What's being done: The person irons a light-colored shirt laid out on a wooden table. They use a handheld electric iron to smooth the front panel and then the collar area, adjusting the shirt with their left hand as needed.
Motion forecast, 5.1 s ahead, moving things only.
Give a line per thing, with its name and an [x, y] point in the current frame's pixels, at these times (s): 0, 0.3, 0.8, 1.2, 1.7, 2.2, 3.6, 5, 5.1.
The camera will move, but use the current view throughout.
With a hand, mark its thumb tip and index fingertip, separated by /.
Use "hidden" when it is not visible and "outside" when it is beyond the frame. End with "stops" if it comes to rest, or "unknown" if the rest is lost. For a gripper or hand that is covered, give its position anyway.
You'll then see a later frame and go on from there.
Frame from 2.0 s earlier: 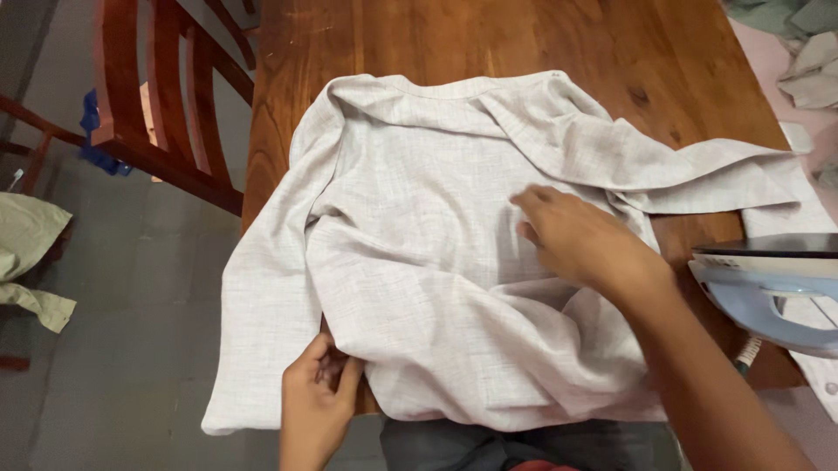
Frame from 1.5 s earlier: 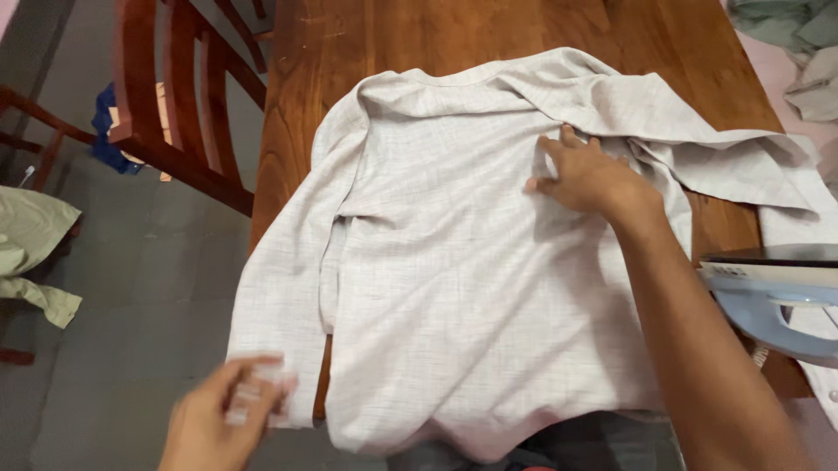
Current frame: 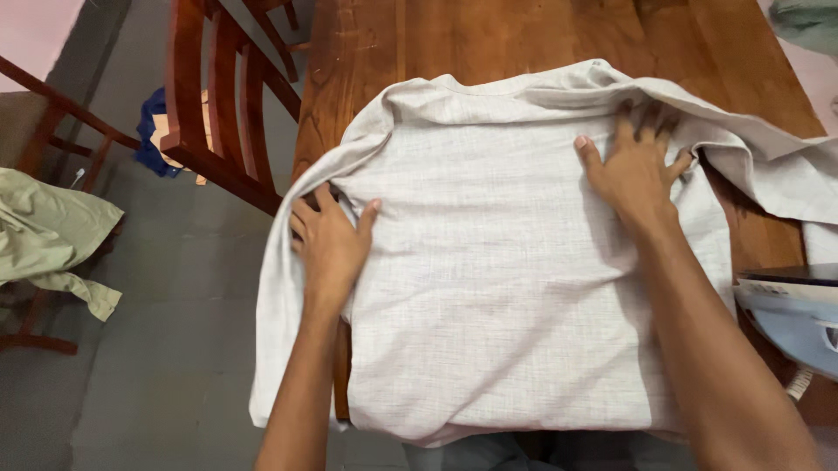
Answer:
left hand: [378, 209]/[312, 180] [340, 196]/[333, 182] [350, 195]/[366, 206] [328, 213]/[332, 214] [270, 204]/[273, 183] [311, 278]/[306, 275] [282, 314]/[273, 273] [500, 283]/[471, 220] [500, 279]/[470, 217]
right hand: [581, 141]/[630, 111] [611, 148]/[618, 132] [543, 199]/[573, 142] [548, 196]/[576, 138] [552, 181]/[583, 130] [562, 167]/[590, 125] [557, 161]/[587, 118] [550, 313]/[565, 211] [552, 304]/[562, 200]

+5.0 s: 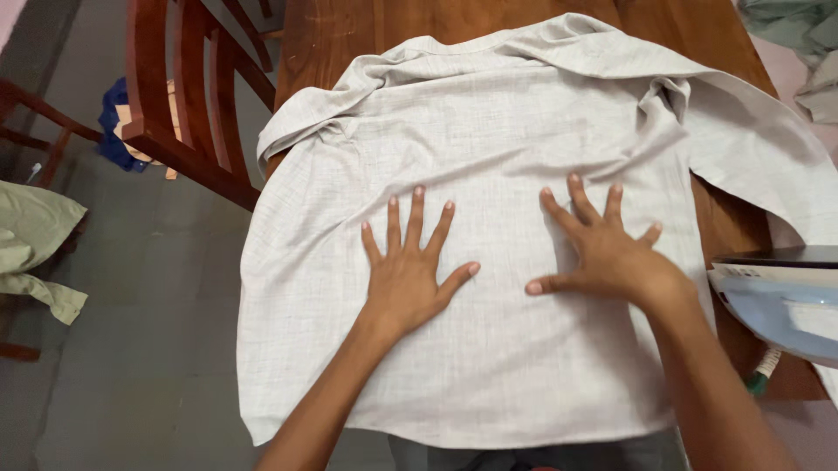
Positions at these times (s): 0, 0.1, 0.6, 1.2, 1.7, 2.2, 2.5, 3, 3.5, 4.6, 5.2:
light grey long-sleeved shirt: [484, 235] [484, 232] [489, 232] [500, 230] [504, 233] [491, 238] [499, 237] [490, 226] stops
blue and white electric iron: [783, 301] [783, 301] [783, 301] [783, 301] [818, 317] [824, 379] [594, 293] [491, 284] [448, 325] [438, 313] [445, 325]
left hand: [478, 268]/[450, 204] [478, 264]/[448, 202] [481, 260]/[453, 198] [585, 332]/[573, 248] [662, 368]/[669, 274] [662, 328]/[668, 255] [448, 283]/[416, 229] [403, 327]/[365, 278] [365, 308]/[347, 267] [359, 314]/[338, 264] [351, 315]/[347, 264]
right hand: [528, 298]/[544, 195] [530, 289]/[541, 184] [549, 315]/[568, 223] [820, 334]/outside [822, 336]/[828, 348] [774, 356]/[765, 354] [581, 318]/[580, 326] [474, 306]/[506, 303] [411, 326]/[460, 326] [396, 306]/[454, 305] [402, 322]/[452, 310]

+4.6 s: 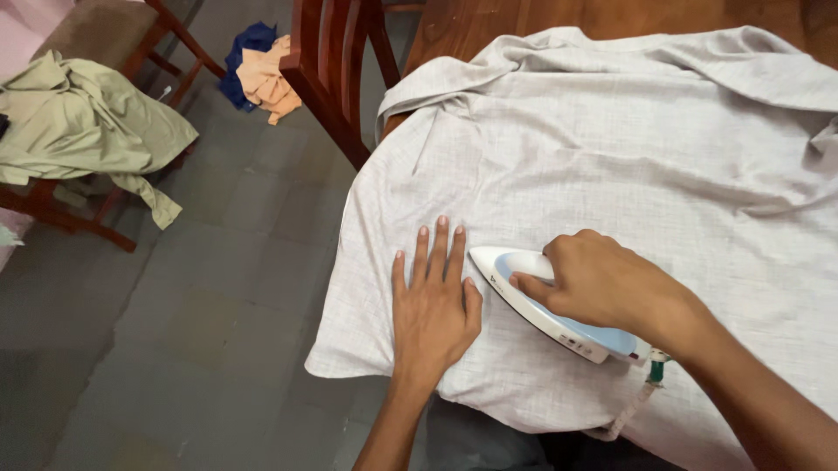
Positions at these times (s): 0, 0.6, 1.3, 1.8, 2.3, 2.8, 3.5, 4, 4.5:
blue and white electric iron: [550, 301] [561, 318] [573, 310] [576, 317] [582, 324] [607, 271] [600, 282] [575, 292] [596, 263]
left hand: [467, 283]/[456, 230] [456, 282]/[461, 233] [460, 281]/[453, 236] [501, 308]/[490, 262] [512, 309]/[479, 257] [519, 310]/[479, 257] stops
right hand: [514, 283]/[570, 297] [518, 300]/[567, 301] [527, 279]/[581, 303] [530, 277]/[587, 285] [538, 297]/[581, 290] [568, 228]/[616, 239] [556, 252]/[602, 241] [535, 268]/[575, 252] [559, 219]/[614, 244]

